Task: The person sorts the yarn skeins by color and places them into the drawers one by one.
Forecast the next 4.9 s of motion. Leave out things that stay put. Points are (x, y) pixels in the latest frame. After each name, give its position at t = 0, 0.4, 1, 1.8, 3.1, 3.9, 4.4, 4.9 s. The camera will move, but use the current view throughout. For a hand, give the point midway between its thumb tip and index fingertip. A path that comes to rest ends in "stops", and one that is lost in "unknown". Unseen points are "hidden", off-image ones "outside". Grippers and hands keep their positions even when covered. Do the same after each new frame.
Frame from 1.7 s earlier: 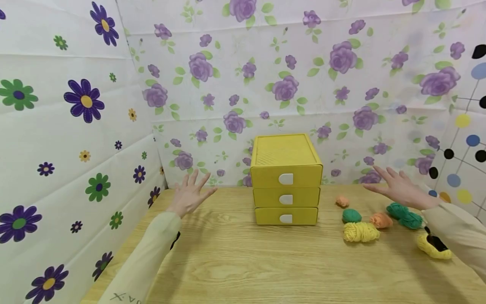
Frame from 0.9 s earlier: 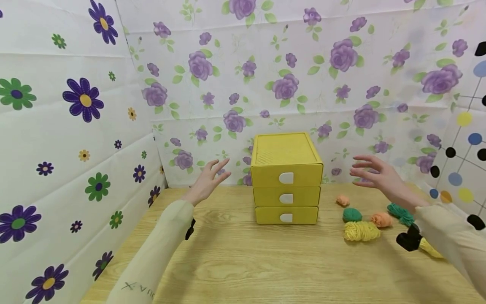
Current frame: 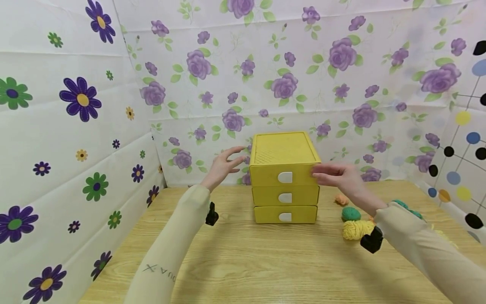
yellow drawer with white handle: (286, 175) (286, 175) (286, 175) (285, 176) (287, 186) (289, 190) stops
right hand: (310, 171) (298, 175) (290, 175) (289, 174) (292, 185) (297, 187) (319, 169) (337, 162)

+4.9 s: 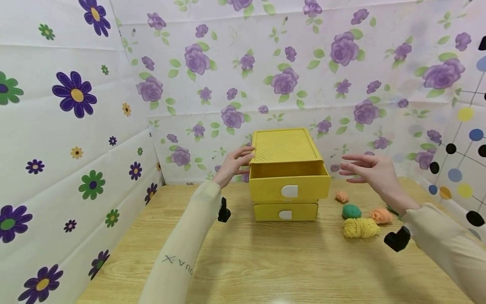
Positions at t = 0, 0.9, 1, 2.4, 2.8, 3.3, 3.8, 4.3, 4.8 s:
small orange yarn ball: (342, 197) (342, 197) (342, 197) (341, 198) (341, 196) (339, 195) (337, 189) (337, 185) (339, 181)
right hand: (339, 160) (337, 178) (338, 180) (336, 192) (334, 194) (333, 192) (329, 187) (329, 182) (332, 179)

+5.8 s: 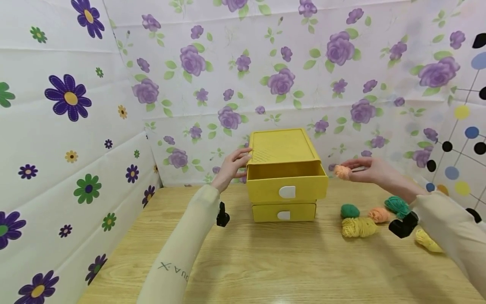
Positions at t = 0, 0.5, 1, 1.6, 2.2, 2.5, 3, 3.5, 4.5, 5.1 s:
small orange yarn ball: (342, 172) (339, 164) (319, 160) (288, 165) (269, 164) (265, 164) hidden hidden hidden hidden
right hand: (337, 170) (333, 161) (314, 156) (284, 163) (265, 163) (261, 163) (262, 161) (277, 156) (353, 174) (370, 188)

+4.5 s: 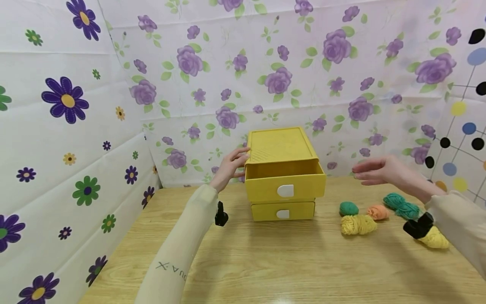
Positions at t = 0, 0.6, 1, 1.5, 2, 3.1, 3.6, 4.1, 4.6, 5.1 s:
larger orange yarn skein: (378, 213) (378, 213) (378, 213) (377, 211) (377, 212) (366, 184) (351, 172) (333, 159) (307, 158) (297, 160)
right hand: (350, 171) (368, 186) (372, 200) (370, 206) (370, 208) (365, 180) (352, 167) (336, 154) (308, 153) (300, 156)

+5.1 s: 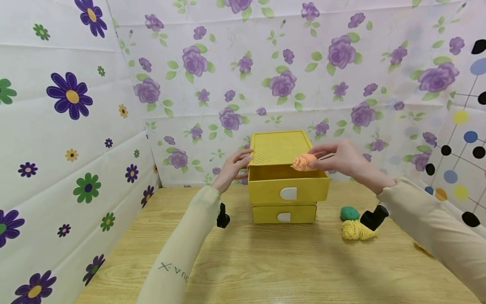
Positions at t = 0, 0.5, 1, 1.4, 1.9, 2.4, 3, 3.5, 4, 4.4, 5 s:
yellow drawer with white handle: (289, 191) (289, 191) (289, 191) (289, 191) (289, 191) (289, 190) (288, 190) (286, 181) (285, 177) stops
larger orange yarn skein: (305, 162) (308, 167) (310, 172) (310, 172) (310, 172) (310, 172) (310, 172) (310, 172) hidden hidden hidden
right hand: (304, 159) (304, 159) (306, 160) (301, 169) (299, 184) (294, 191) (293, 190) (290, 182) (288, 177) (287, 176) (289, 181)

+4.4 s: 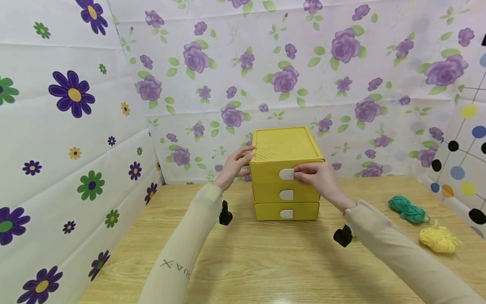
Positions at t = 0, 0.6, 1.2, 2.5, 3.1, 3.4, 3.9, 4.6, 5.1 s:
yellow drawer with white handle: (286, 193) (286, 193) (286, 193) (286, 193) (287, 198) (287, 202) (288, 208) (290, 213) (291, 215)
right hand: (290, 173) (291, 178) (293, 190) (289, 193) (290, 198) (291, 202) (293, 208) (294, 214) (295, 215)

